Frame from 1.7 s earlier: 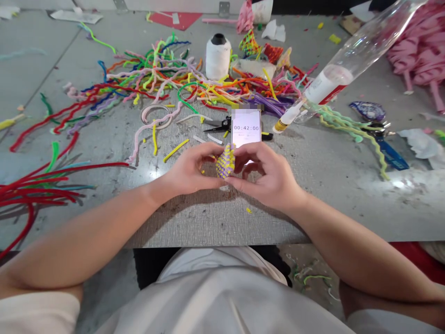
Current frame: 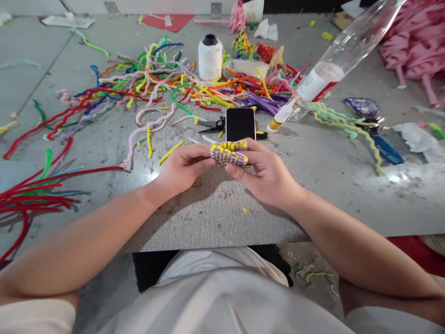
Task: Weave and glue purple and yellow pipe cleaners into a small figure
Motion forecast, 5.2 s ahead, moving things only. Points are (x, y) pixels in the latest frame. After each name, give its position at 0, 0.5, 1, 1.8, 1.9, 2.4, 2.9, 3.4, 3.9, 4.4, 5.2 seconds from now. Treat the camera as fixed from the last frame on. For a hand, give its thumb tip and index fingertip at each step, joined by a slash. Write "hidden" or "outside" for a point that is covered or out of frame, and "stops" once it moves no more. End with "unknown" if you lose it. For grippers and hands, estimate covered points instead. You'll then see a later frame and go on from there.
purple and yellow woven pipe cleaner figure: (229, 154) (232, 149) (227, 156) (222, 152) (223, 152) (222, 156) (224, 166) (228, 165) (228, 176) (221, 169) (221, 166)
left hand: (222, 164)/(224, 161) (222, 168)/(216, 167) (217, 165)/(211, 158) (214, 165)/(202, 161) (215, 167)/(203, 162) (215, 168)/(207, 157) (220, 175)/(213, 163) (215, 171)/(213, 162) (225, 185)/(226, 175) (221, 174)/(219, 156) (217, 174)/(206, 171)
right hand: (224, 167)/(221, 169) (230, 163)/(226, 170) (237, 168)/(234, 184) (238, 162)/(238, 162) (240, 159)/(238, 160) (241, 163)/(245, 156) (231, 172)/(227, 169) (222, 183)/(223, 162) (237, 173)/(241, 185) (230, 170)/(231, 173) (234, 170)/(235, 168)

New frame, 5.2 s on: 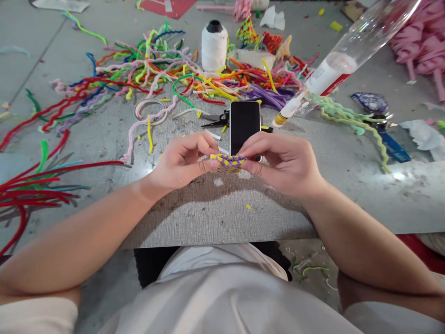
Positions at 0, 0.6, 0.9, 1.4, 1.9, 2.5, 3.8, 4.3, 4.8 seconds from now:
purple and yellow woven pipe cleaner figure: (227, 161) (227, 163) (224, 169) (224, 173) (223, 160) (224, 163) (222, 162) (231, 169) (233, 171)
left hand: (223, 170)/(211, 166) (223, 166)/(212, 164) (224, 176)/(218, 166) (225, 182)/(216, 171) (220, 154)/(219, 152) (220, 161)/(217, 155) (220, 154)/(210, 154) (231, 169)/(222, 169) (233, 174)/(224, 173)
right hand: (240, 166)/(241, 164) (238, 175)/(244, 177) (241, 173)/(237, 175) (241, 175)/(231, 179) (240, 164)/(226, 159) (240, 164)/(228, 167) (235, 160)/(235, 160) (235, 174)/(236, 183) (238, 173)/(236, 184)

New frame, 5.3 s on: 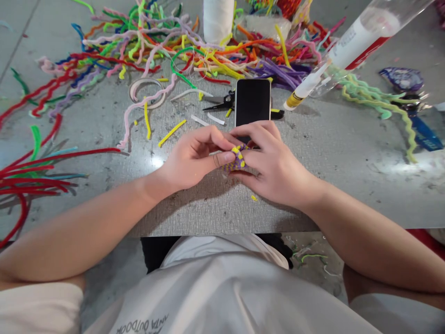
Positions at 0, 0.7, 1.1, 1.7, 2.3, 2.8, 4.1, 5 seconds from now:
purple and yellow woven pipe cleaner figure: (236, 159) (228, 154) (230, 154) (226, 141) (234, 145) (233, 142) (232, 148) (229, 144)
left hand: (238, 158)/(228, 158) (227, 135)/(216, 144) (227, 138)/(214, 144) (219, 130)/(208, 135) (230, 149)/(214, 149) (230, 148)/(217, 147) (232, 151)/(225, 149) (226, 141)/(224, 131)
right hand: (231, 168)/(236, 170) (231, 169)/(226, 144) (233, 170)/(227, 143) (233, 153)/(235, 126) (241, 148)/(238, 151) (240, 146)/(234, 146) (240, 152)/(236, 156) (245, 138)/(244, 143)

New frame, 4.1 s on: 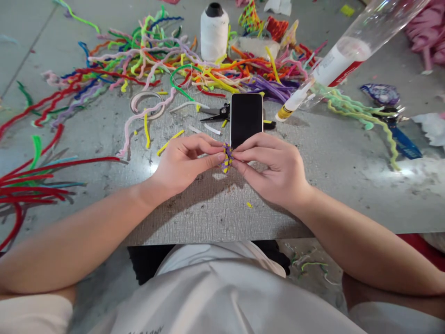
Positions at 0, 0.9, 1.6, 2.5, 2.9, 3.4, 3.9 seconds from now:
purple and yellow woven pipe cleaner figure: (227, 158) (224, 153) (227, 149) (226, 149) (226, 152) (224, 145) (225, 151)
left hand: (227, 161)/(220, 158) (221, 151)/(220, 142) (224, 153)/(224, 139) (226, 159)/(222, 143) (230, 163)/(226, 149) (221, 141)/(222, 139) (215, 138)/(224, 147)
right hand: (235, 161)/(231, 165) (239, 148)/(239, 153) (232, 156)/(233, 153) (220, 167)/(227, 153) (224, 166)/(228, 159) (228, 159)/(230, 144) (226, 174)/(231, 149)

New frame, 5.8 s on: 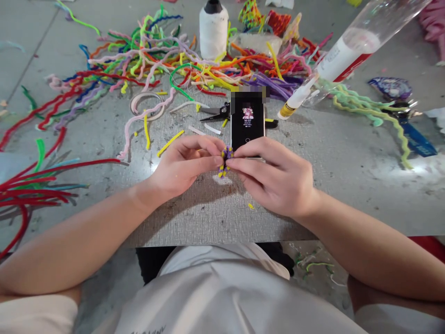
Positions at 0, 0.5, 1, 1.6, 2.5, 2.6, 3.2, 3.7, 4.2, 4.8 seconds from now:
purple and yellow woven pipe cleaner figure: (225, 161) (227, 159) (225, 160) (219, 172) (234, 142) (234, 144) (231, 139) (230, 141) (227, 148) (226, 151)
left hand: (228, 163)/(216, 158) (229, 161)/(220, 158) (230, 154)/(226, 155) (230, 160)/(218, 151) (225, 151)/(217, 148) (225, 154)/(217, 151) (231, 157)/(228, 141) (227, 157)/(230, 139) (227, 162)/(232, 143) (231, 168)/(234, 145)
right hand: (240, 170)/(223, 171) (234, 161)/(230, 165) (232, 159)/(221, 154) (237, 163)/(222, 168) (241, 143)/(250, 135) (243, 143)/(251, 136) (239, 143)/(246, 137) (241, 146)/(242, 143) (240, 151)/(238, 148) (243, 151)/(241, 148)

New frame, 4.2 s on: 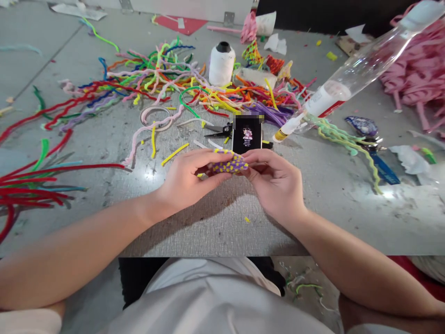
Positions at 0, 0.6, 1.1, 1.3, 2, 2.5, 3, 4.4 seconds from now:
purple and yellow woven pipe cleaner figure: (230, 164) (230, 166) (231, 166) (230, 165) (230, 163) (232, 166) (233, 161) (229, 174)
left hand: (230, 177)/(235, 160) (233, 182)/(238, 163) (231, 183)/(236, 159) (231, 183)/(240, 160) (233, 170)/(234, 157) (232, 170)/(230, 162) (229, 168)/(225, 159) (230, 179)/(228, 170)
right hand: (242, 167)/(241, 165) (245, 169)/(244, 165) (245, 168)/(244, 162) (244, 169)/(243, 162) (240, 166)/(240, 160) (239, 162)/(239, 158) (242, 161)/(242, 164) (235, 179)/(232, 172)

